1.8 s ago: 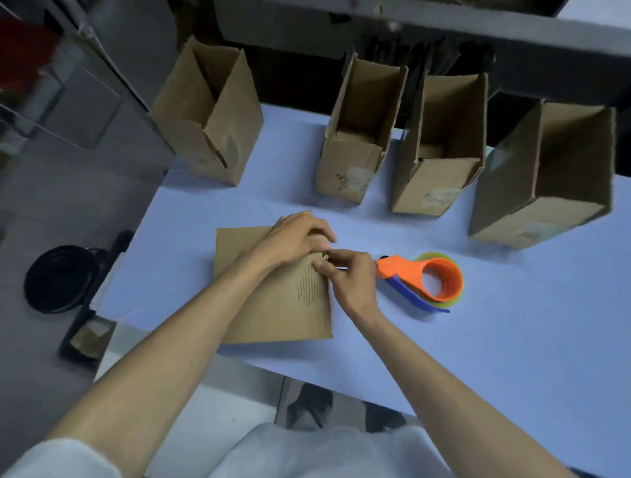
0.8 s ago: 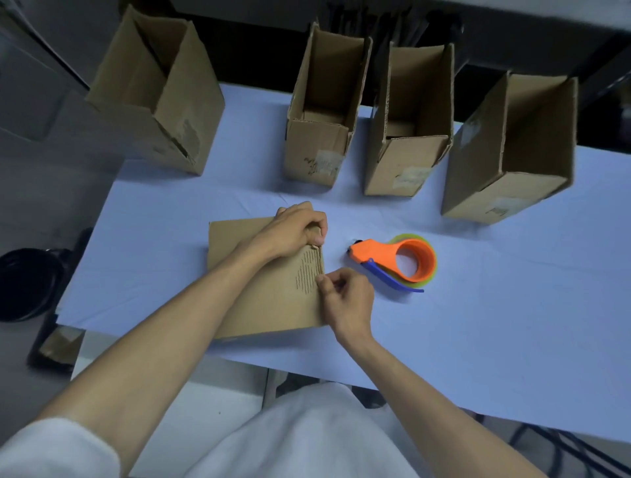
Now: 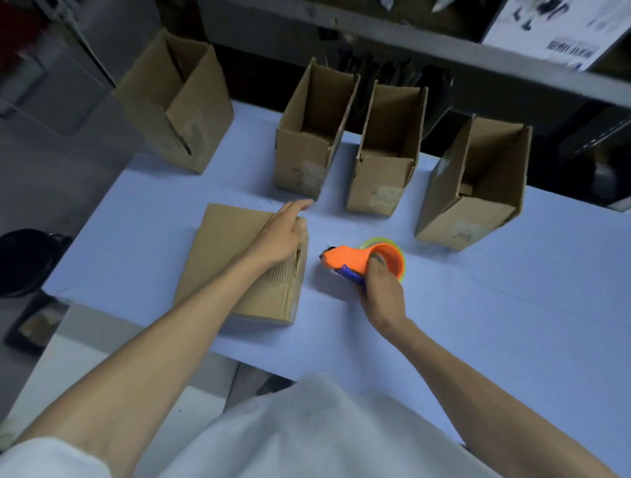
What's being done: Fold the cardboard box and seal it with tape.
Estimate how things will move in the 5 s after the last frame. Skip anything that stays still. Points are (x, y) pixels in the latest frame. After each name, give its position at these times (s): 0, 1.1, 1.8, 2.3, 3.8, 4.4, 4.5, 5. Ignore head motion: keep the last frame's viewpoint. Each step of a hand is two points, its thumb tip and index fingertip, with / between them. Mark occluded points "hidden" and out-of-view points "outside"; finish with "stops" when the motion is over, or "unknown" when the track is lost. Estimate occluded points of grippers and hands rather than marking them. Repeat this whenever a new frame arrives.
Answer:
orange and blue tape dispenser: (365, 262) (345, 273) (350, 288) (349, 281) (355, 276) (349, 279) (349, 280) (351, 286)
left hand: (299, 223)/(310, 200) (297, 258)/(308, 256) (274, 267)/(273, 271) (265, 270)/(265, 272) (284, 261)/(273, 258) (282, 272)/(259, 245) (285, 267)/(266, 250) (288, 277)/(277, 283)
right hand: (361, 281)/(365, 268) (342, 296)/(351, 263) (356, 311)/(361, 282) (346, 303)/(357, 269) (348, 290)/(361, 272) (338, 290)/(349, 265) (337, 293)/(349, 266) (343, 299)/(349, 271)

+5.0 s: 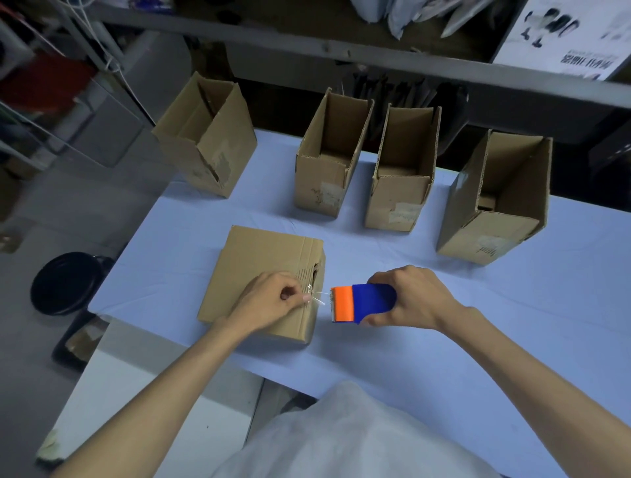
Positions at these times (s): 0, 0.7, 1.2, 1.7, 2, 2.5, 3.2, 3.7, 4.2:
orange and blue tape dispenser: (371, 304) (346, 298) (378, 278) (380, 282) (385, 280) (382, 281) (381, 284) (387, 278) (388, 274)
left hand: (309, 295)/(299, 301) (306, 297)/(314, 283) (305, 298)/(310, 304) (332, 262)/(346, 273) (339, 263)/(347, 265) (334, 257)/(348, 262) (348, 301)/(356, 293) (327, 264)/(329, 262) (331, 286)/(335, 278)
right hand: (363, 317)/(369, 289) (335, 302)/(357, 288) (360, 275)/(376, 262) (369, 282)/(369, 264) (378, 282)/(374, 260) (386, 280)/(377, 255) (394, 284)/(377, 254) (377, 288)/(378, 253) (380, 309)/(380, 248)

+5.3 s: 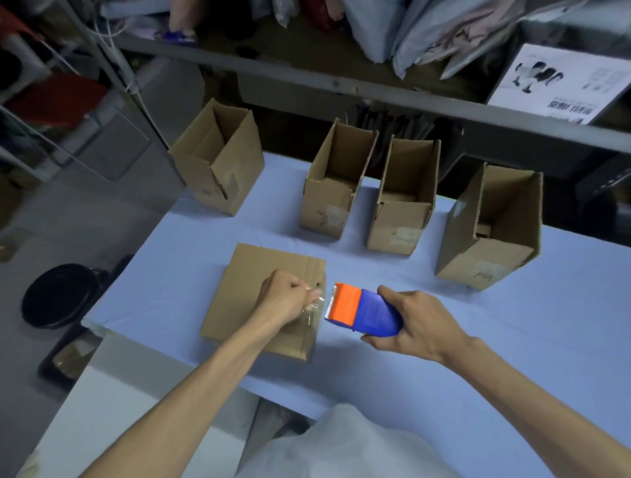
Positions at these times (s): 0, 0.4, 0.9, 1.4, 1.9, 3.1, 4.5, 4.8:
orange and blue tape dispenser: (365, 310) (366, 308) (375, 297) (382, 284) (406, 285) (377, 295) (359, 287) (401, 260)
left hand: (315, 289)/(309, 300) (315, 287)/(305, 297) (299, 264)/(293, 270) (318, 251)/(310, 255) (335, 237)/(335, 246) (301, 279)/(299, 280) (299, 289)/(320, 284) (297, 297)/(324, 292)
right hand: (366, 338)/(388, 312) (371, 335)/(389, 308) (371, 325)/(397, 293) (375, 310)/(409, 291) (395, 307)/(418, 286) (370, 289)/(375, 276) (343, 279)/(337, 278) (381, 261)/(393, 266)

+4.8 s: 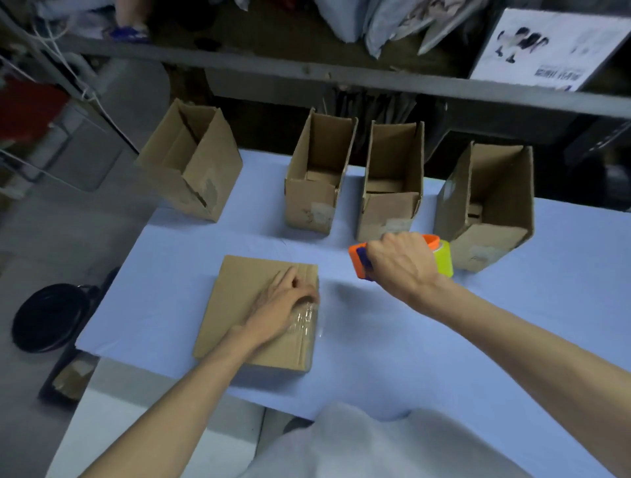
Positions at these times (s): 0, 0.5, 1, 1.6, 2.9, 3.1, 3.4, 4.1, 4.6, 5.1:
brown cardboard box: (258, 312) (262, 310) (262, 313) (255, 268) (231, 316) (227, 322) (239, 344) (243, 338) (242, 340) (246, 357)
orange and blue tape dispenser: (396, 257) (395, 260) (383, 303) (379, 311) stops
left hand: (293, 302)/(320, 295) (306, 290)/(322, 284) (320, 278)/(309, 263) (225, 250)/(225, 250) (239, 306)/(229, 300) (227, 289)/(218, 292) (253, 303)/(243, 292) (245, 321)/(239, 286) (243, 314)/(234, 302) (236, 284)/(235, 290)
right hand: (376, 258)/(389, 264) (398, 280)/(393, 251) (402, 333)/(385, 306) (300, 271)/(314, 272) (270, 280)/(285, 247) (245, 294)/(247, 251) (263, 306)/(258, 306) (275, 329)/(260, 293) (266, 311)/(254, 295) (273, 289)/(261, 294)

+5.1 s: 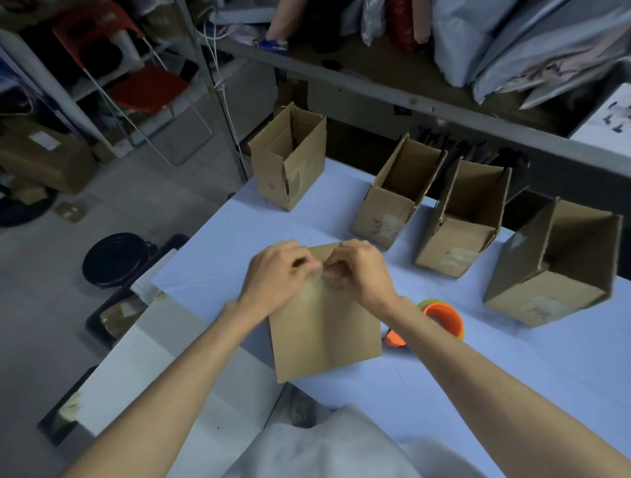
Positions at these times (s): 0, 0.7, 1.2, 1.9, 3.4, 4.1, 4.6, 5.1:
brown cardboard box: (323, 310) (330, 267) (331, 289) (332, 291) stops
orange and blue tape dispenser: (431, 325) (431, 325) (431, 325) (431, 325) (443, 284) (417, 302) stops
left hand: (313, 258)/(309, 264) (289, 256)/(293, 256) (365, 310)/(341, 280) (367, 285)/(374, 272) (402, 291)/(413, 279) (385, 298)/(395, 291) (388, 287)/(392, 281) (372, 285)/(372, 282)
right hand: (340, 274)/(329, 274) (350, 273)/(355, 245) (366, 244)/(365, 259) (358, 290)/(360, 294) (441, 314)/(454, 302) (414, 329)/(445, 319) (420, 343)/(425, 304) (407, 328)/(425, 302)

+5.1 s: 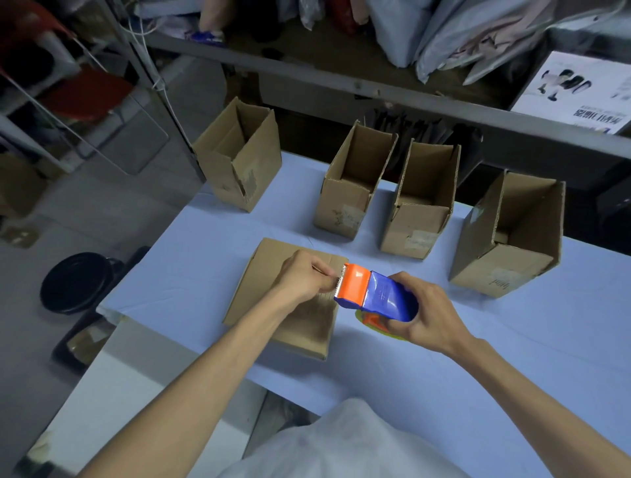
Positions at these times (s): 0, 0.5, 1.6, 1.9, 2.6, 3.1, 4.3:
orange and blue tape dispenser: (376, 298) (376, 291) (395, 305) (394, 306) (369, 300) (404, 267) (395, 278)
left hand: (333, 280)/(332, 277) (327, 277)/(330, 283) (324, 291)/(321, 292) (326, 291)/(308, 266) (335, 297)/(342, 288) (346, 302)/(347, 297) (346, 266)/(355, 260)
right hand: (367, 320)/(384, 291) (370, 305)/(377, 275) (388, 315)/(396, 298) (386, 316)/(394, 298) (357, 298)/(361, 289) (391, 281)/(394, 242) (384, 299)/(387, 253)

